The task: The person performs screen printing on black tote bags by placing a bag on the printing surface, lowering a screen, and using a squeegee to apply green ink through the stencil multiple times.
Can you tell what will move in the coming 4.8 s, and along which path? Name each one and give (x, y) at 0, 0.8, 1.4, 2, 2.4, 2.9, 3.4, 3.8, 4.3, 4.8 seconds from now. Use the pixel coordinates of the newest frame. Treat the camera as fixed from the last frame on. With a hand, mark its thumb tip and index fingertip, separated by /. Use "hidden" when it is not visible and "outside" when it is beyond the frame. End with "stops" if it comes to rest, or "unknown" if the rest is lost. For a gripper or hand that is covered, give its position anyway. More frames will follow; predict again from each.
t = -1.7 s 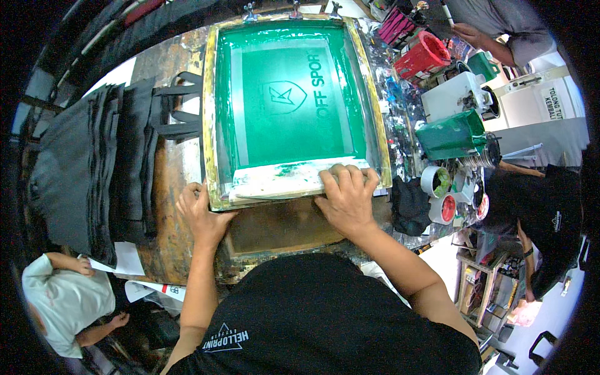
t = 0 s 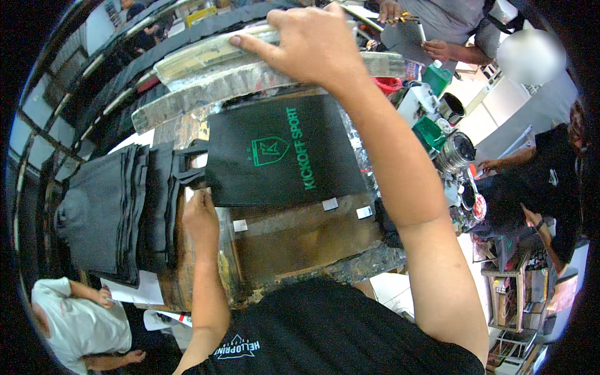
wooden printing screen with green ink: (262, 82) (260, 79) (259, 81) (257, 78) (255, 80) (259, 100) (270, 152) (274, 155) (279, 160) (275, 156)
wooden squeegee: (239, 52) (231, 54) (231, 54) (235, 48) (226, 61) (231, 75) (281, 174) (279, 181) (260, 98) (258, 98)
black tote bag: (279, 152) (185, 177) (140, 252) (121, 277) stops
black tote bag: hidden (319, 152) (319, 152) (276, 161) (280, 161) (198, 164) stops
left hand: (207, 194)/(203, 199) (95, 182)/(98, 186) (70, 264)/(69, 260) (321, 222)/(308, 188) (335, 235)/(318, 194) (235, 178)/(207, 156) (250, 236)/(215, 214) (254, 246)/(216, 220) (254, 250)/(217, 225) (238, 185)/(211, 157)
right hand: (234, 41)/(279, 34) (230, 48)/(271, 36) (228, 46)/(269, 36) (236, 32)/(282, 28) (235, 26)/(282, 23) (244, 64)/(288, 54) (313, 182)/(304, 155) (311, 184)/(301, 162) (279, 102)/(270, 83) (278, 94)/(271, 82)

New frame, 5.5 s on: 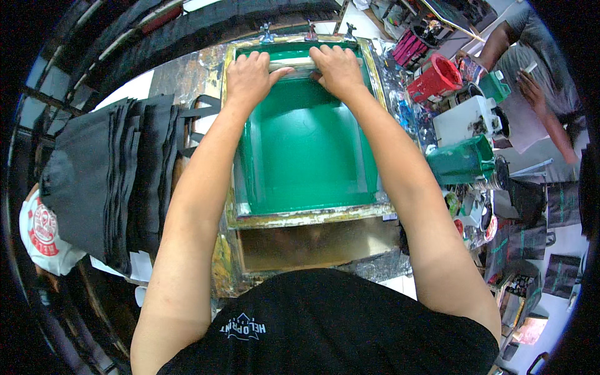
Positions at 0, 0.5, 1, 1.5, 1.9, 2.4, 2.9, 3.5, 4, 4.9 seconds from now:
wooden printing screen with green ink: (305, 136) (305, 136) (305, 136) (310, 132) (313, 127) (306, 60) (308, 24) (305, 32) (299, 28) (313, 29)
wooden squeegee: (292, 67) (302, 153) (306, 193) (307, 206) (308, 196) (290, 2) outside outside outside outside
black tote bag: (204, 108) (204, 108) (204, 108) (204, 108) (204, 108) (204, 108) (305, 121) (244, 145) (142, 201) (67, 299)
left hand: (288, 71)/(261, 65) (300, 165)/(269, 158) (295, 214)/(270, 186) (249, 223)/(226, 201) (240, 215)/(201, 189) (207, 145)/(169, 124) (236, 183)/(215, 166) (114, 135)/(109, 113) (70, 231)/(64, 224) (126, 171)/(120, 167)
right hand: (321, 73)/(316, 56) (339, 157)/(331, 141) (338, 197)/(329, 178) (334, 211)/(322, 198) (346, 200)/(332, 175) outside outside outside outside outside

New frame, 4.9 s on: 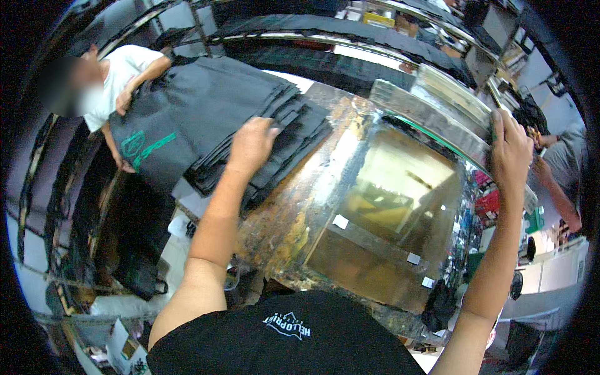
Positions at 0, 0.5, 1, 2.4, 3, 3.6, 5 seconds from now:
wooden printing screen with green ink: (445, 131) (462, 138) (457, 140) (458, 137) (463, 141) (457, 161) (399, 191)
wooden squeegee: (459, 98) (464, 101) (460, 107) (447, 101) (462, 100) (457, 126) (399, 182)
black tote bag: (225, 108) (208, 101) (209, 95) (397, 186) (395, 194) (333, 151) (333, 151)
left hand: (274, 130)/(268, 124) (236, 129)/(229, 124) (230, 117)/(227, 112) (402, 232)/(408, 202) (404, 247)/(407, 213) (376, 185)/(358, 141) (332, 244)/(320, 201)
right hand: (496, 114)/(496, 109) (481, 102)/(486, 110) (472, 101)/(480, 110) (478, 91)/(490, 110) (474, 98)/(486, 105) (461, 129)/(477, 124) (417, 202)/(420, 181)

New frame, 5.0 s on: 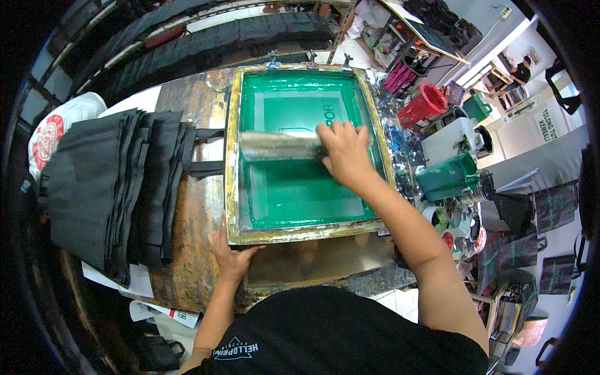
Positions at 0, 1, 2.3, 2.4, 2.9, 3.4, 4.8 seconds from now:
wooden printing screen with green ink: (302, 155) (306, 153) (316, 157) (316, 157) (316, 157) (316, 157) (322, 95)
wooden squeegee: (295, 145) (291, 72) (293, 108) (295, 119) (305, 196) (307, 213) (325, 41)
black tote bag: (208, 152) (208, 152) (208, 152) (208, 152) (208, 152) (208, 152) (296, 156)
left hand: (263, 247)/(223, 214) (259, 249)/(227, 216) (290, 114)/(264, 108) (292, 124)/(266, 117) (302, 206)/(273, 201) (282, 238)/(248, 206) (234, 206)/(209, 194)
right hand: (329, 155)/(321, 133) (316, 80)/(309, 58) (319, 108)/(316, 101) (322, 120)/(319, 111) (336, 195)/(333, 189) (320, 223)/(330, 201) (340, 33)/(377, 41)

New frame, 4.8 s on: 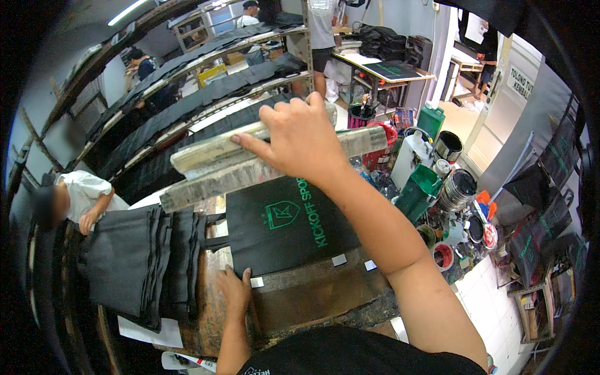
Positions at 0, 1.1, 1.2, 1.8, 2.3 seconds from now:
wooden printing screen with green ink: (267, 173) (259, 142) (259, 141) (270, 142) (266, 147)
wooden squeegee: (239, 145) (234, 115) (232, 115) (241, 111) (240, 118)
black tote bag: (289, 223) (150, 246) (149, 244) (107, 251) (107, 251)
left hand: (247, 271)/(225, 264) (87, 253)/(87, 251) (86, 257)/(86, 255) (144, 309)/(131, 307) (147, 301)/(134, 295)
right hand: (241, 140)/(276, 127) (250, 107)/(281, 91) (249, 108)/(281, 92) (265, 97)/(280, 79) (261, 109)/(285, 93)

